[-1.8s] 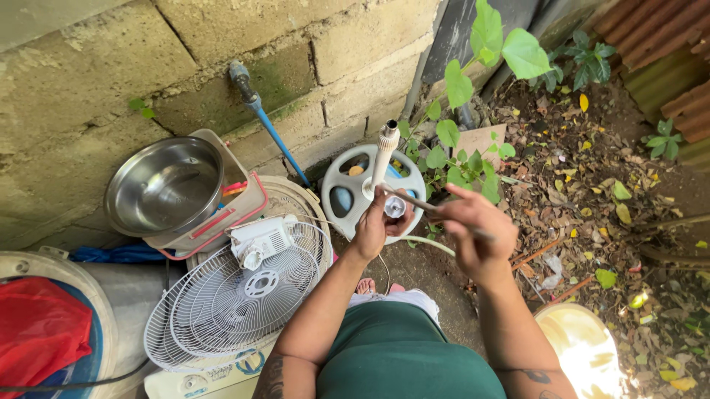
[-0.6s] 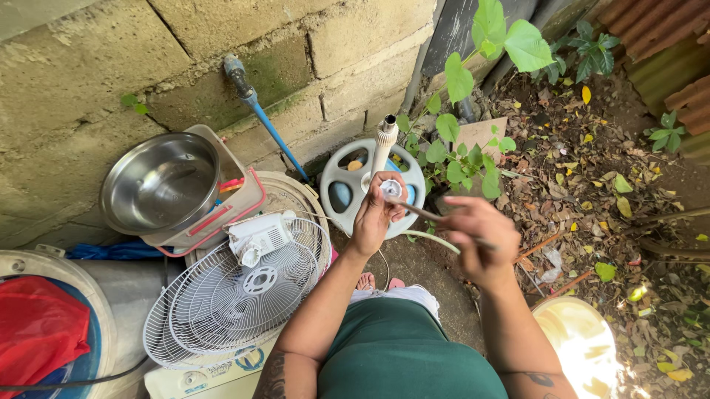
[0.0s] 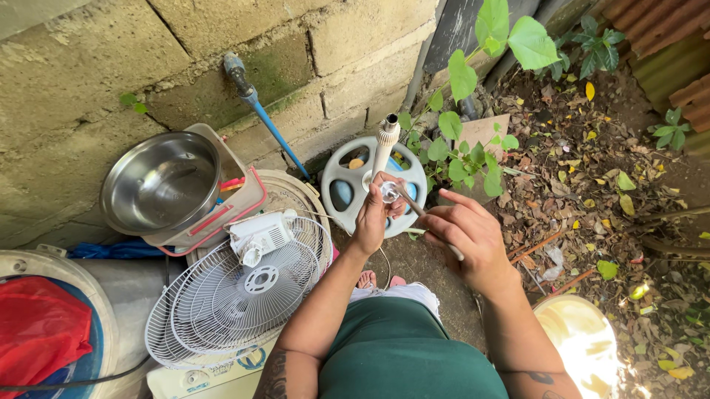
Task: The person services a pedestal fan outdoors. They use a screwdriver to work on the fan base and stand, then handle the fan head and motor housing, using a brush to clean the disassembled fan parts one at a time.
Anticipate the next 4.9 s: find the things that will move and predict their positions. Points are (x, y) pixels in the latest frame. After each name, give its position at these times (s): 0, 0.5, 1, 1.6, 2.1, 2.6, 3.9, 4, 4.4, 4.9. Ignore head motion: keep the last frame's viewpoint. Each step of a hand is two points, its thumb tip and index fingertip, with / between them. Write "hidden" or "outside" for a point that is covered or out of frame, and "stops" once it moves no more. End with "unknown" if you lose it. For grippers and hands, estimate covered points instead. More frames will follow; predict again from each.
small round white fan knob: (389, 193) (393, 192) (393, 197) (395, 197) (392, 194) (397, 196) (335, 219) (329, 222) (300, 245) (280, 236)
thin long-handled brush: (427, 219) (427, 214) (433, 210) (433, 221) (431, 219) (436, 215) (355, 209) (351, 212) (320, 239) (297, 229)
left hand: (372, 185)/(400, 189) (380, 183)/(397, 194) (377, 183)/(405, 199) (380, 183)/(403, 206) (378, 184)/(397, 203) (384, 187)/(401, 209) (330, 218)/(341, 214) (323, 221)/(336, 219) (289, 243)/(301, 230) (272, 247)/(235, 231)
right hand: (422, 234)/(425, 220) (429, 223)/(427, 214) (436, 224)/(430, 211) (430, 227)/(429, 216) (436, 226)/(433, 219) (438, 218)/(437, 212) (337, 231)/(327, 212) (330, 235)/(321, 216) (300, 256)/(288, 238) (271, 243)/(269, 234)

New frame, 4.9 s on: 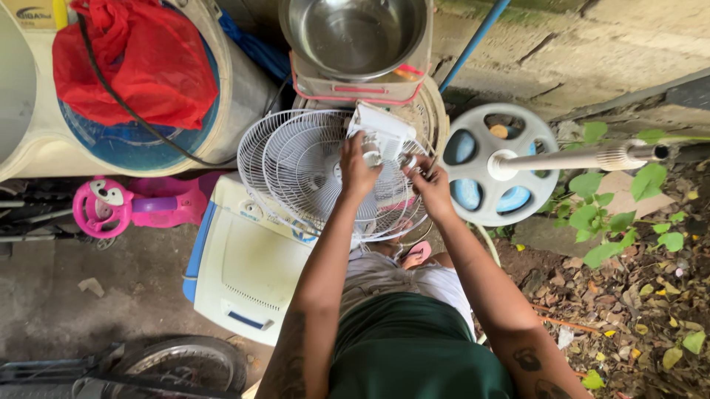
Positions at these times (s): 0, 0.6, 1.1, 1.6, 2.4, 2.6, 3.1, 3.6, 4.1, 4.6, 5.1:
small round white fan knob: (408, 162) (455, 183) (498, 199) (550, 218) (600, 310) (598, 309) (547, 275) (513, 210) (435, 123) hidden hidden
thin long-handled brush: (429, 170) (475, 172) (486, 175) (583, 250) (624, 337) (643, 352) (598, 308) (558, 221) (463, 116) (480, 158) (500, 205)
white fan motor head: (379, 133) (379, 136) (412, 148) (502, 221) (544, 281) (542, 279) (521, 268) (466, 225) (414, 177) (407, 181) (469, 202)
left hand: (386, 160)/(369, 121) (385, 152)/(384, 124) (427, 154)/(432, 132) (533, 232)/(533, 214) (587, 317)/(597, 301) (587, 318)/(598, 303) (562, 303)/(571, 287) (484, 239)/(482, 235) (429, 188)/(422, 186) (421, 194)/(414, 193) (491, 215)/(488, 203)
right hand: (396, 162)/(399, 151) (463, 156)/(457, 145) (471, 161)/(464, 152) (537, 232)/(563, 207) (569, 315)/(621, 297) (613, 329)/(633, 309) (558, 285)/(560, 277) (524, 210)/(522, 197) (436, 109)/(435, 104) (420, 105)/(425, 103) (500, 194)/(466, 181)

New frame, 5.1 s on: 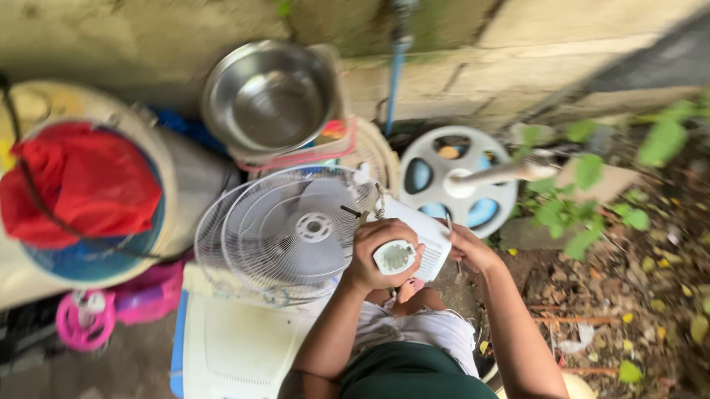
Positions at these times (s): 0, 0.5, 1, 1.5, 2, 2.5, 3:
thin long-handled brush: (450, 231) (524, 292) outside outside outside outside outside
white fan motor head: (408, 241) (504, 282) (463, 294) (475, 308) (476, 314) (487, 312) (492, 306)
left hand: (425, 251)/(416, 242) (530, 296)/(529, 279) (503, 315)/(512, 305) (517, 304)/(512, 294) (518, 310)/(517, 300) (518, 343)/(507, 336) (509, 336)/(506, 337)
right hand: (444, 221)/(417, 213) (514, 255)/(487, 246) outside outside outside outside outside

